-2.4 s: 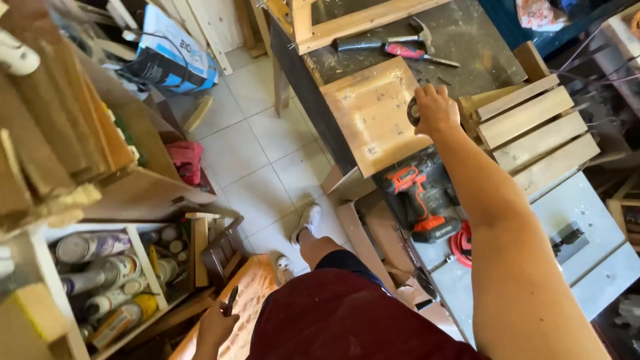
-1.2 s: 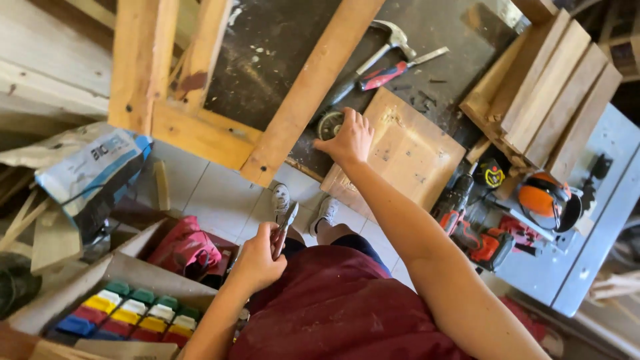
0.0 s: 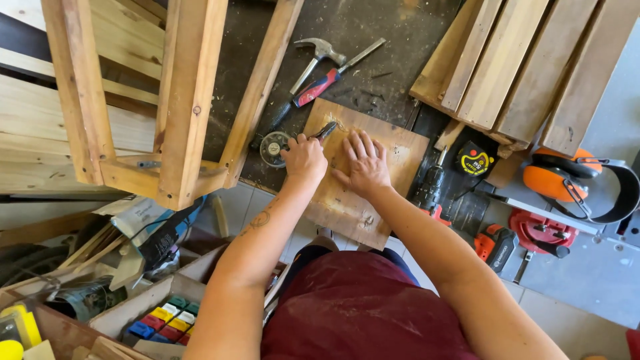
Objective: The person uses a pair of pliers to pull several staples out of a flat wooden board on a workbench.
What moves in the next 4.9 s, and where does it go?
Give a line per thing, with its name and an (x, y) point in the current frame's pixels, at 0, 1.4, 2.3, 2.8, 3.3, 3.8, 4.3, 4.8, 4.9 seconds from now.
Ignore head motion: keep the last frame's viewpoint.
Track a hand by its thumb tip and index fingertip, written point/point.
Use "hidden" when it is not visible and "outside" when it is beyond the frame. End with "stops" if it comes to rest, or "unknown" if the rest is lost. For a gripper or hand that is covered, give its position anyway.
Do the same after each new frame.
red-handled pliers: (324, 133) (323, 133) (321, 144) (322, 137) (315, 181) (251, 204) (258, 188) (257, 183) (256, 183)
left hand: (321, 146)/(312, 146) (320, 144)/(310, 150) (328, 148)/(322, 161) (323, 152)/(312, 157) (318, 186)/(312, 196) (251, 210)/(253, 222) (260, 194)/(259, 205) (257, 195)/(254, 208) (254, 197)/(252, 209)
right hand: (330, 173)/(344, 140) (330, 171)/(345, 142) (331, 172)/(344, 140) (332, 172)/(345, 139) (323, 182)/(321, 156) (282, 171)/(277, 165) (279, 172)/(270, 159) (279, 167)/(276, 162) (280, 163)/(280, 160)

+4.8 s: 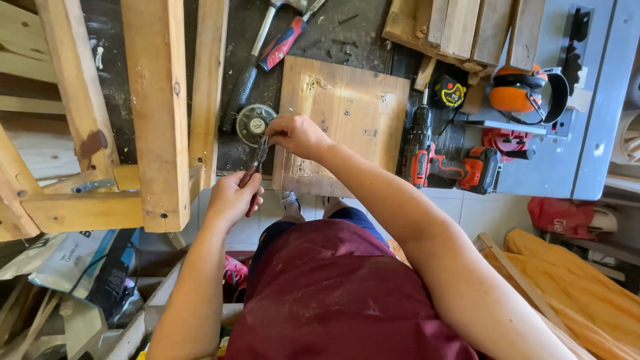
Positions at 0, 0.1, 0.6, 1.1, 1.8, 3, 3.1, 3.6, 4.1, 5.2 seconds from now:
red-handled pliers: (256, 164) (256, 164) (283, 194) (347, 190) (356, 185) (360, 190) (360, 188) (357, 185) (363, 187) (345, 201)
left hand: (261, 177)/(262, 193) (259, 180)/(259, 195) (289, 209)/(282, 212) (342, 207)/(335, 201) (347, 205)/(347, 191) (362, 189)/(357, 205) (361, 195)/(356, 209) (347, 205)/(342, 204) (364, 197)/(364, 211) (341, 220)/(333, 215)
right hand: (267, 140)/(264, 136) (267, 136)/(267, 133) (332, 116)/(325, 107) (375, 151)/(370, 126) (375, 152)/(371, 123) (376, 155)/(363, 118) (376, 155)/(363, 119) (376, 155)/(364, 119) (376, 154)/(363, 118) (334, 131)/(328, 121)

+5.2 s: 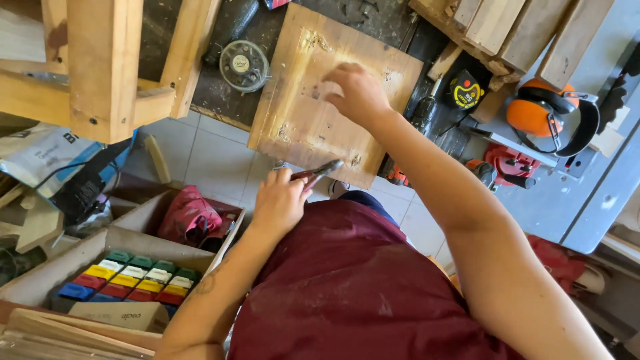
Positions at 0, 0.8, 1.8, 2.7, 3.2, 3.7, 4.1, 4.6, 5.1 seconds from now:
red-handled pliers: (318, 174) (343, 161) (333, 167) (308, 146) (272, 157) (329, 174) (335, 176) (332, 173) (329, 176)
small metal staple: hidden hidden hidden (315, 128) (250, 79) hidden hidden hidden hidden
left hand: (308, 192)/(302, 185) (330, 165)/(324, 165) (313, 183)/(308, 182) (307, 149)/(306, 174) (276, 174)/(272, 190) (299, 182)/(303, 185) (311, 187)/(315, 182) (310, 187)/(313, 178) (322, 190)/(310, 190)
right hand: (325, 96)/(322, 83) (352, 135)/(346, 94) (351, 139)/(344, 94) (312, 131)/(304, 121) (258, 81)/(247, 78) (358, 126)/(347, 92) stops

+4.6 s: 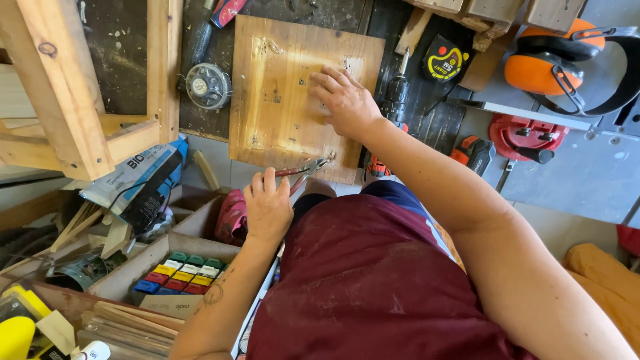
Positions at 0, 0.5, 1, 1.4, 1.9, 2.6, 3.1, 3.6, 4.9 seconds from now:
red-handled pliers: (303, 173) (306, 174) (305, 176) (308, 176) (306, 178) (310, 184) (321, 182) stops
left hand: (280, 190)/(284, 180) (299, 189)/(289, 190) (299, 194)/(293, 192) (302, 194)/(292, 193) (305, 198)/(295, 190) (309, 205)/(302, 203) (323, 204)/(314, 202) (334, 202)/(325, 206) (329, 214)/(319, 216)

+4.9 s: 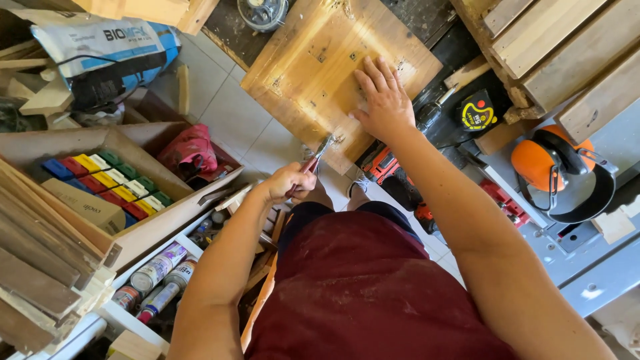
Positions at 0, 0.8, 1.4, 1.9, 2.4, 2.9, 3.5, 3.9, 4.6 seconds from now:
red-handled pliers: (315, 160) (318, 160) (298, 138) (280, 124) (286, 150) (316, 152) stops
left hand: (309, 189)/(298, 185) (312, 189)/(318, 193) (292, 161)/(292, 172) (287, 153)/(295, 154) (282, 173)/(284, 176) (301, 173)/(301, 168) (305, 189)/(299, 178) (301, 174)/(305, 176) (300, 185)/(299, 176)
right hand: (349, 112)/(357, 70) (350, 113)/(358, 70) (353, 114)/(358, 70) (302, 89)/(304, 86) (291, 24)/(296, 26) (345, 90)/(353, 59) (340, 88)/(349, 57) stops

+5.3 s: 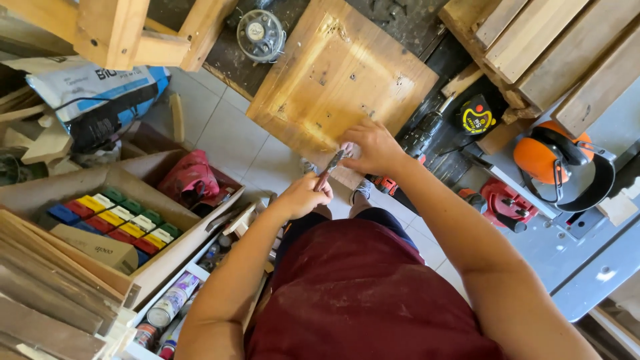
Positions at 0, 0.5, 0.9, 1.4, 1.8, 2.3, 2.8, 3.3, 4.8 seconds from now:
red-handled pliers: (328, 170) (292, 169) (278, 175) (288, 183) (303, 184) (283, 192) (277, 189) (310, 180) (269, 140)
bent metal staple: (346, 149) (339, 148) (323, 82) (288, 45) (288, 45) (288, 45) (288, 45) (288, 45) hidden
left hand: (329, 202)/(330, 198) (296, 204)/(302, 198) (283, 207)/(290, 202) (283, 209)/(294, 210) (301, 215)/(305, 211) (284, 219)/(290, 215) (277, 217)/(282, 217) (305, 201)/(304, 195) (283, 166)/(292, 163)
right hand: (339, 166)/(341, 148) (341, 157)/(342, 153) (324, 96)/(324, 93) (334, 85)/(332, 86) (349, 170)/(357, 168) (355, 163)/(364, 155) (312, 84)/(315, 79) (320, 75)/(319, 67) (289, 52)/(294, 56)

